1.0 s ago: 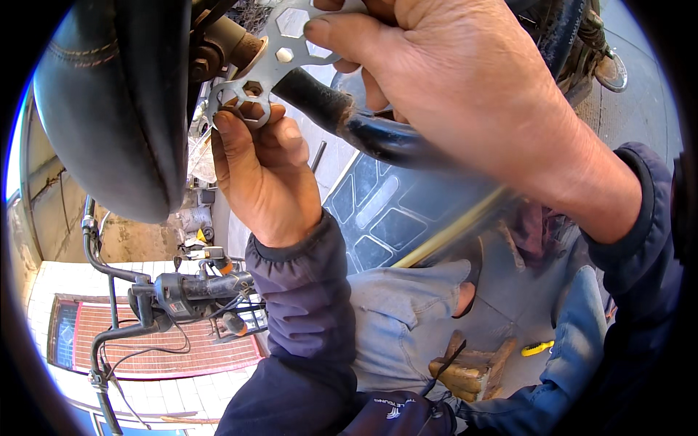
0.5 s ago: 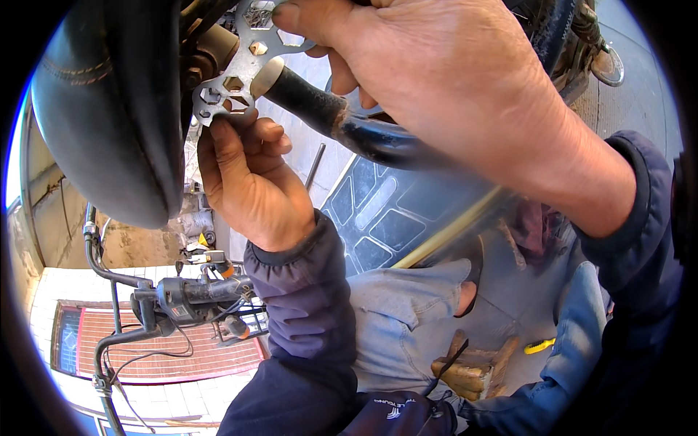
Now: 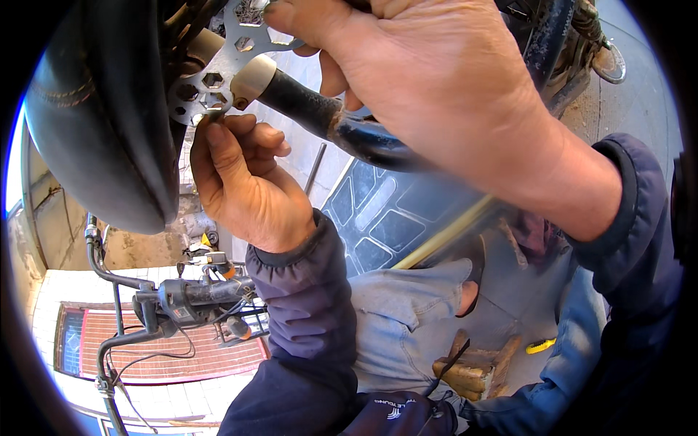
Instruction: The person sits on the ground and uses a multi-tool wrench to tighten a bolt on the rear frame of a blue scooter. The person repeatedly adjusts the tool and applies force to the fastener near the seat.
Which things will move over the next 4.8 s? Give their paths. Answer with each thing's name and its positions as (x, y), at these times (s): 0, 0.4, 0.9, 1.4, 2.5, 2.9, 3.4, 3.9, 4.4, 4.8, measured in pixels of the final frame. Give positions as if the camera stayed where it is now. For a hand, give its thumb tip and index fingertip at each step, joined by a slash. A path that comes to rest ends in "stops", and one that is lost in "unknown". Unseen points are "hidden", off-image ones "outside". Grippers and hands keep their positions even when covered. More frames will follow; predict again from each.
flat silver multi-tool wrench: (231, 57) (244, 68) (245, 67) (234, 60) (229, 48) (248, 88) (284, 98) (279, 89) (270, 100) (278, 95)
left hand: (203, 134)/(222, 114) (198, 129)/(217, 110) (173, 129)/(202, 111) (180, 118)/(201, 106) (204, 110)/(208, 104) (187, 150)/(199, 129) (213, 138)/(238, 109) (229, 130)/(255, 105) (213, 134)/(242, 114) (213, 140)/(240, 118)
right hand: (306, 68)/(322, 61) (296, 56)/(319, 57) (298, 71)/(324, 69) (278, 77)/(300, 73) (328, 77)/(336, 72) (339, 108)/(345, 97) (334, 116)/(337, 117) (318, 105)/(326, 105) (300, 131)/(314, 117) (308, 119)/(316, 112)

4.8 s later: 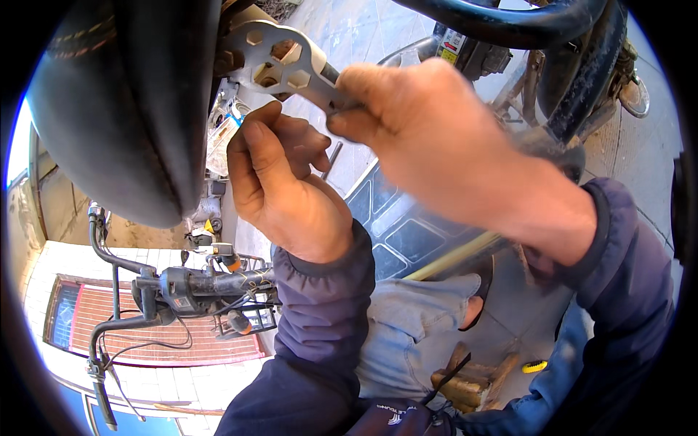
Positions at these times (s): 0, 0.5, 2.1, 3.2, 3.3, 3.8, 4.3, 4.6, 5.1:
flat silver multi-tool wrench: (317, 88) (322, 81) (410, 69) (336, 70) (334, 66) (317, 79) (317, 61) stops
left hand: (241, 129)/(271, 107) (245, 126)/(276, 108) (328, 110)/(375, 106) (288, 119)/(334, 101) (288, 122)/(333, 104) (277, 122)/(316, 109) (257, 117)/(296, 101) (218, 95)/(223, 66) (233, 73)/(261, 44)
right hand: (348, 118)/(356, 112) (362, 102)/(363, 87) (432, 94)/(423, 97) (371, 83)/(374, 96) (366, 84)/(370, 97) (350, 92)/(360, 96) (353, 74)/(356, 59) (351, 75)/(355, 60) (353, 75)/(366, 70)

